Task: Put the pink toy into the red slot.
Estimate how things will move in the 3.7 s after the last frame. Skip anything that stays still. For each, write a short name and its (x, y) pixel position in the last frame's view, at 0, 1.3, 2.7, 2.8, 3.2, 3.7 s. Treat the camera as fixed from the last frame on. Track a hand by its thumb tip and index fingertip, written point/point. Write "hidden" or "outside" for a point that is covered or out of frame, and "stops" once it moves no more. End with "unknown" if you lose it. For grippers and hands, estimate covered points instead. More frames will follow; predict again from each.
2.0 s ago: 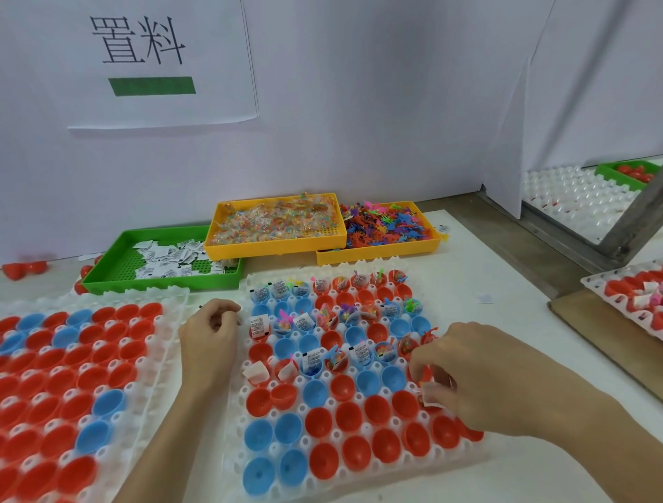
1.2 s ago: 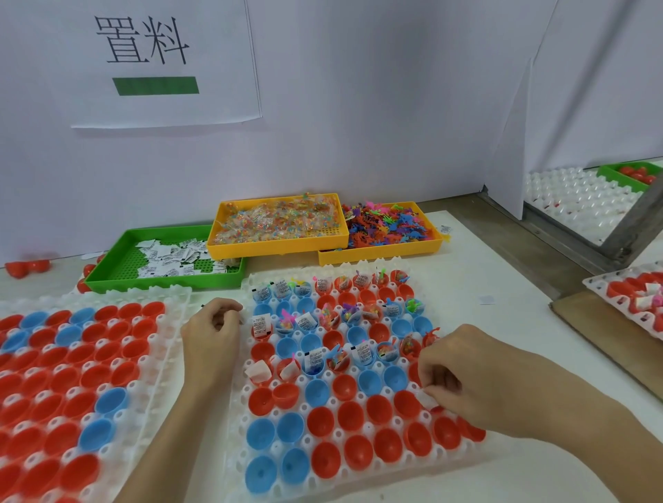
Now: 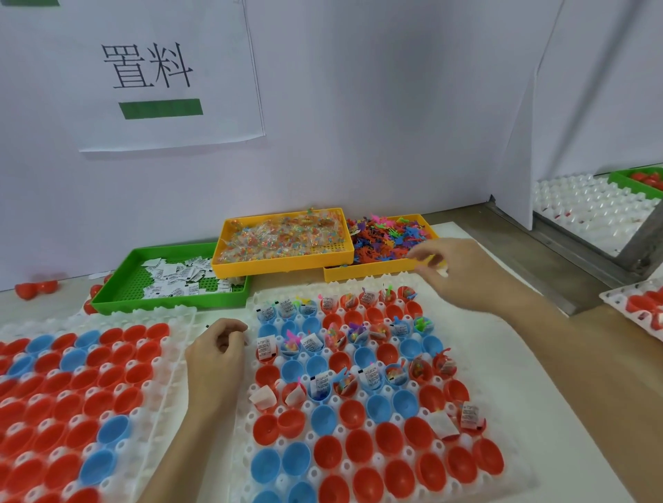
pink toy: hidden (380, 238) (413, 422) (409, 427) (412, 427) hidden
right hand: (413, 263)/(404, 256) (379, 235)/(380, 236) (402, 403)/(398, 409) (399, 401)/(394, 406) (372, 353)/(366, 353) (313, 234)/(312, 230)

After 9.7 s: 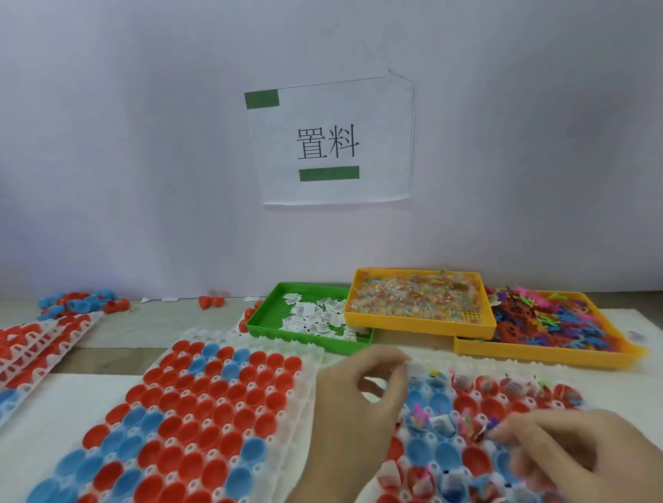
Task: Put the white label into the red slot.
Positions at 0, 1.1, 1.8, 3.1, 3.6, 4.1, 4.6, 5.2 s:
red toy: hidden hidden hidden hidden hidden hidden (535, 313) (530, 332)

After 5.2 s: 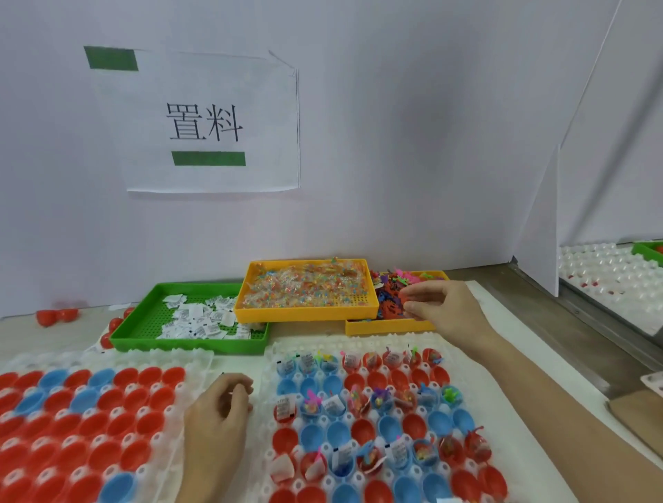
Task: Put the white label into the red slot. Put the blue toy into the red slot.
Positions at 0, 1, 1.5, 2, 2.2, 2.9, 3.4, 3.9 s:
red toy: (402, 308) outside outside outside stops
small clear packet: hidden hidden hidden hidden hidden hidden (323, 268) (336, 363)
left hand: (236, 389)/(254, 391) (238, 402)/(256, 395) (238, 400)/(255, 397) (238, 398)/(254, 396) (238, 400)/(256, 394) (241, 399)/(257, 395) (239, 398)/(253, 396) (275, 385)/(285, 383)
right hand: (406, 306)/(401, 294) outside unknown

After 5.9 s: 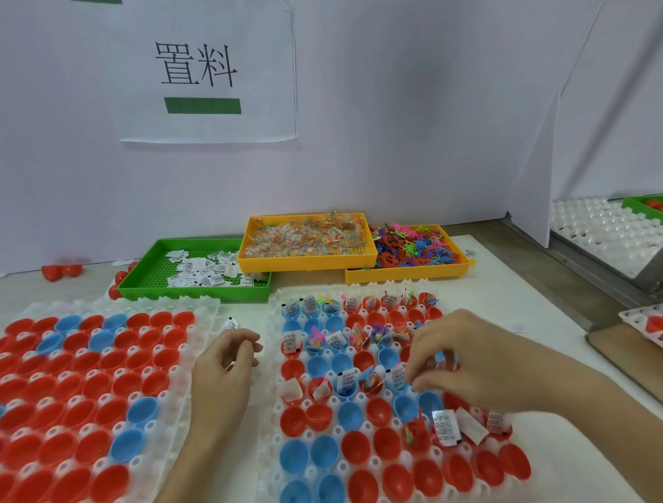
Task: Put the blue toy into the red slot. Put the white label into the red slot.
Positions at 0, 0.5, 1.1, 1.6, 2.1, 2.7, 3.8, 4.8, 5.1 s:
left hand: (243, 346)/(261, 340) (214, 269)/(214, 275) (227, 269)/(222, 278) (306, 292)/(312, 292) (412, 412)/(417, 421) (421, 417)/(427, 420) (433, 422)/(433, 410) (436, 418)/(441, 422) (428, 410)/(436, 407)
right hand: (339, 367)/(336, 372) (490, 300)/(472, 297) (469, 307)/(455, 309) stops

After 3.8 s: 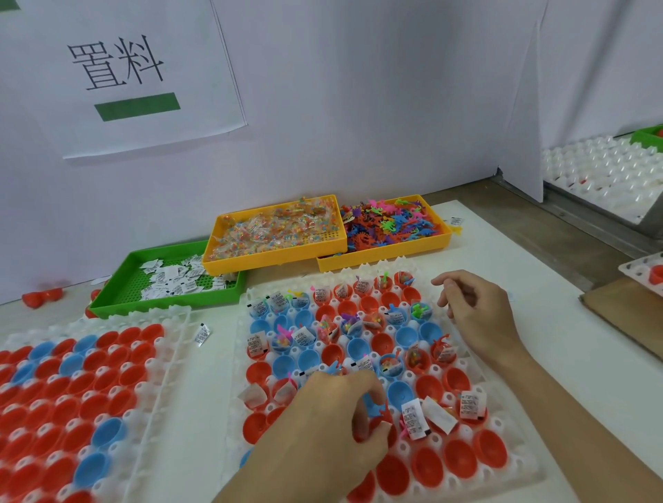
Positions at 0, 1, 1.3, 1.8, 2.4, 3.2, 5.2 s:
white label: (384, 427) hidden hidden hidden hidden hidden (433, 410)
left hand: (394, 417)/(395, 403) (401, 411)/(408, 413) (395, 402)/(407, 397) (231, 295)/(236, 292) (199, 316)/(219, 309) (205, 316)/(220, 320) unknown
right hand: (449, 282)/(433, 284) (448, 282)/(432, 285) (447, 282)/(432, 286) (447, 286)/(431, 290) (427, 247)/(417, 244) (401, 201)/(399, 205) unknown

